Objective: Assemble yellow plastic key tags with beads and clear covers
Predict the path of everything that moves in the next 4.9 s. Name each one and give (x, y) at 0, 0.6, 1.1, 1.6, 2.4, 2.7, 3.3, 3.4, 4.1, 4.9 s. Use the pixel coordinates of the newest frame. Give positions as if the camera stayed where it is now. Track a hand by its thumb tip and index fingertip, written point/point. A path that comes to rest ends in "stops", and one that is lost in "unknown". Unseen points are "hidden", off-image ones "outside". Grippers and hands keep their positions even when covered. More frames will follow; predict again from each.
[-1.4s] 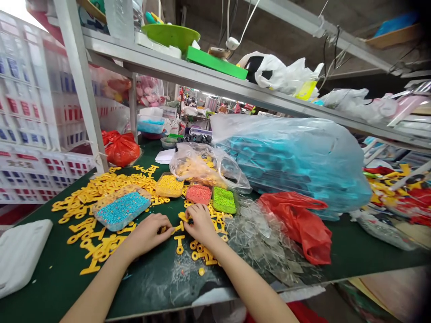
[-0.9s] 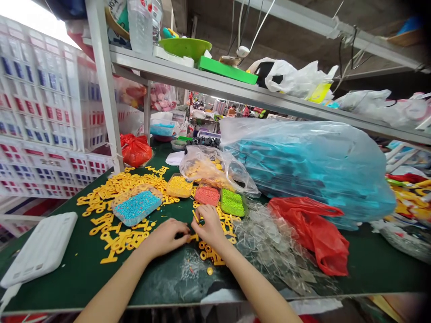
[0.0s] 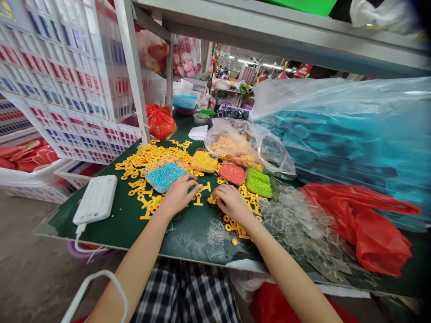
yellow plastic key tag: (213, 198) (207, 208) (208, 210) (213, 202) (215, 197) (214, 196) (203, 213) stops
left hand: (201, 186)/(199, 191) (206, 193)/(198, 200) (209, 198)/(198, 204) (213, 196)/(200, 203) (213, 190)/(202, 200) (212, 189)/(200, 199) (205, 188)/(204, 191) (198, 177)/(197, 180) (174, 167)/(171, 171) (175, 177)/(177, 178)
right hand: (217, 198)/(211, 201) (208, 219)/(210, 205) (210, 218)/(211, 208) (212, 210)/(212, 199) (220, 206)/(213, 191) (216, 199)/(211, 189) (204, 211)/(199, 209) (204, 210)/(199, 209) (214, 212)/(210, 204) (210, 215)/(205, 209)

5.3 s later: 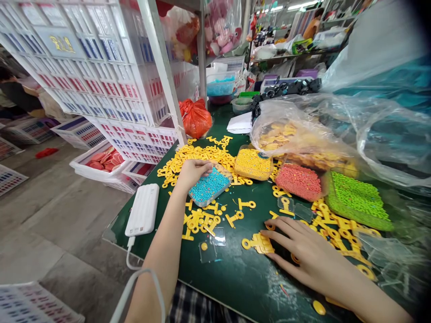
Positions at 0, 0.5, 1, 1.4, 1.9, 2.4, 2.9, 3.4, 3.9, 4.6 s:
left hand: (212, 165)/(214, 165) (211, 161)/(217, 167) (214, 154)/(220, 166) (216, 165)/(217, 170) (215, 183)/(219, 183) (215, 171)/(217, 171) (226, 175)/(224, 175) (229, 177)/(222, 175) (229, 179)/(222, 176) (224, 175)/(219, 177)

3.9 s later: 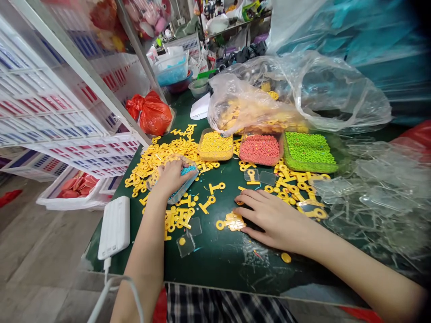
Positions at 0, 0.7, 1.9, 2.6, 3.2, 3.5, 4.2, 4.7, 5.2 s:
yellow plastic key tag: (232, 222) (232, 222) (229, 215) stops
left hand: (196, 170)/(189, 169) (188, 168)/(186, 171) (233, 211)/(232, 212) (235, 207)/(234, 211) (238, 208)/(234, 216) (233, 200)/(231, 206) (230, 211)/(234, 211) (235, 209)/(235, 213) (236, 207)/(235, 211)
right hand: (242, 225)/(236, 217) (240, 226)/(237, 217) (232, 226)/(239, 212) stops

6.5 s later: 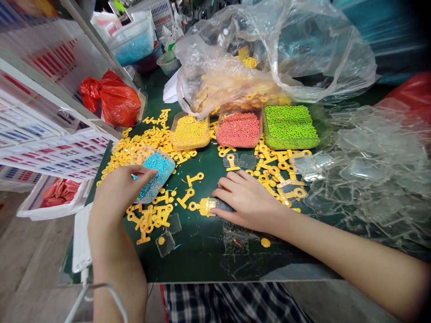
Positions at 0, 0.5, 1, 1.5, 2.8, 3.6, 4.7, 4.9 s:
left hand: (156, 171)/(149, 178) (199, 127)/(190, 135) (202, 137)/(194, 139) (220, 179)/(216, 181) (211, 207)/(215, 202) (206, 205)/(208, 199) (253, 131)/(249, 135) (252, 140)/(250, 138)
right hand: (210, 211)/(217, 198) (209, 205)/(220, 195) (211, 203)/(221, 194) (224, 213)/(230, 213) (222, 212)/(229, 212) (223, 212)/(231, 211) (225, 208)/(229, 208) (225, 209)/(228, 209)

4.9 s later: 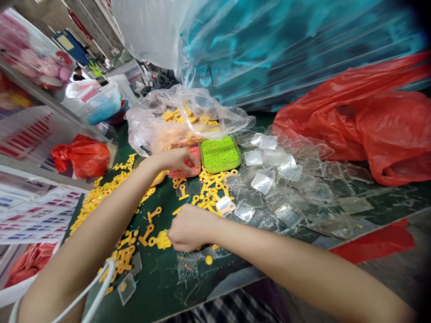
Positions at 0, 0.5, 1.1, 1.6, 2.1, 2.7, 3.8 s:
yellow plastic key tag: (162, 240) (162, 241) (161, 245) (164, 240) (163, 241) (148, 246) (141, 249)
left hand: (194, 173)/(194, 171) (192, 167)/(191, 169) (159, 237)/(166, 231) (165, 245)/(172, 238) (159, 241)/(166, 234) (153, 246)/(160, 238) (150, 254)/(158, 245)
right hand: (174, 239)/(180, 238) (174, 239)/(180, 237) (173, 248)/(184, 243) (174, 248)/(184, 244) (175, 249)/(185, 246) (144, 243)/(150, 247) (133, 265)/(152, 257)

